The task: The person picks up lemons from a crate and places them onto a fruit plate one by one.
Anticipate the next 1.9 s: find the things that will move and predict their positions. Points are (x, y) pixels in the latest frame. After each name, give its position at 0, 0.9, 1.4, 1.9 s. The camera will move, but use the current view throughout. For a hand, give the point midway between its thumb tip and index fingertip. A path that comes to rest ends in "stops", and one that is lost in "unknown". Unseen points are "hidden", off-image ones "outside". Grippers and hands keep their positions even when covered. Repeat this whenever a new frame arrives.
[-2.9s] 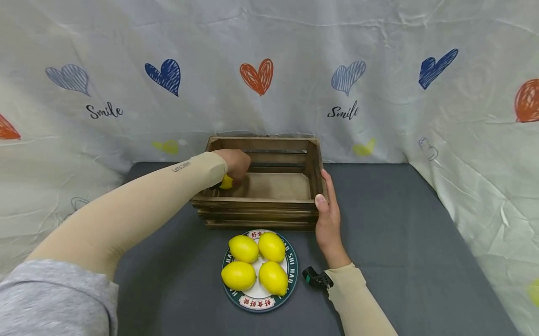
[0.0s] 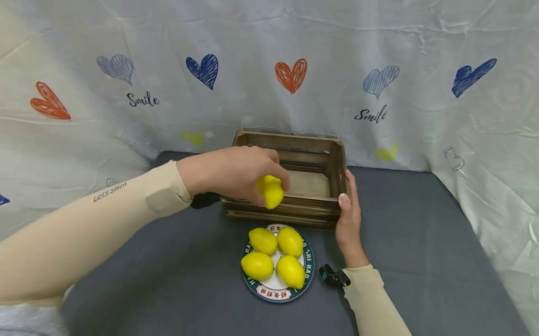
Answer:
yellow lemon: (269, 191) (272, 283) (275, 287) (273, 292)
left hand: (273, 201) (272, 289) (275, 293) (274, 297)

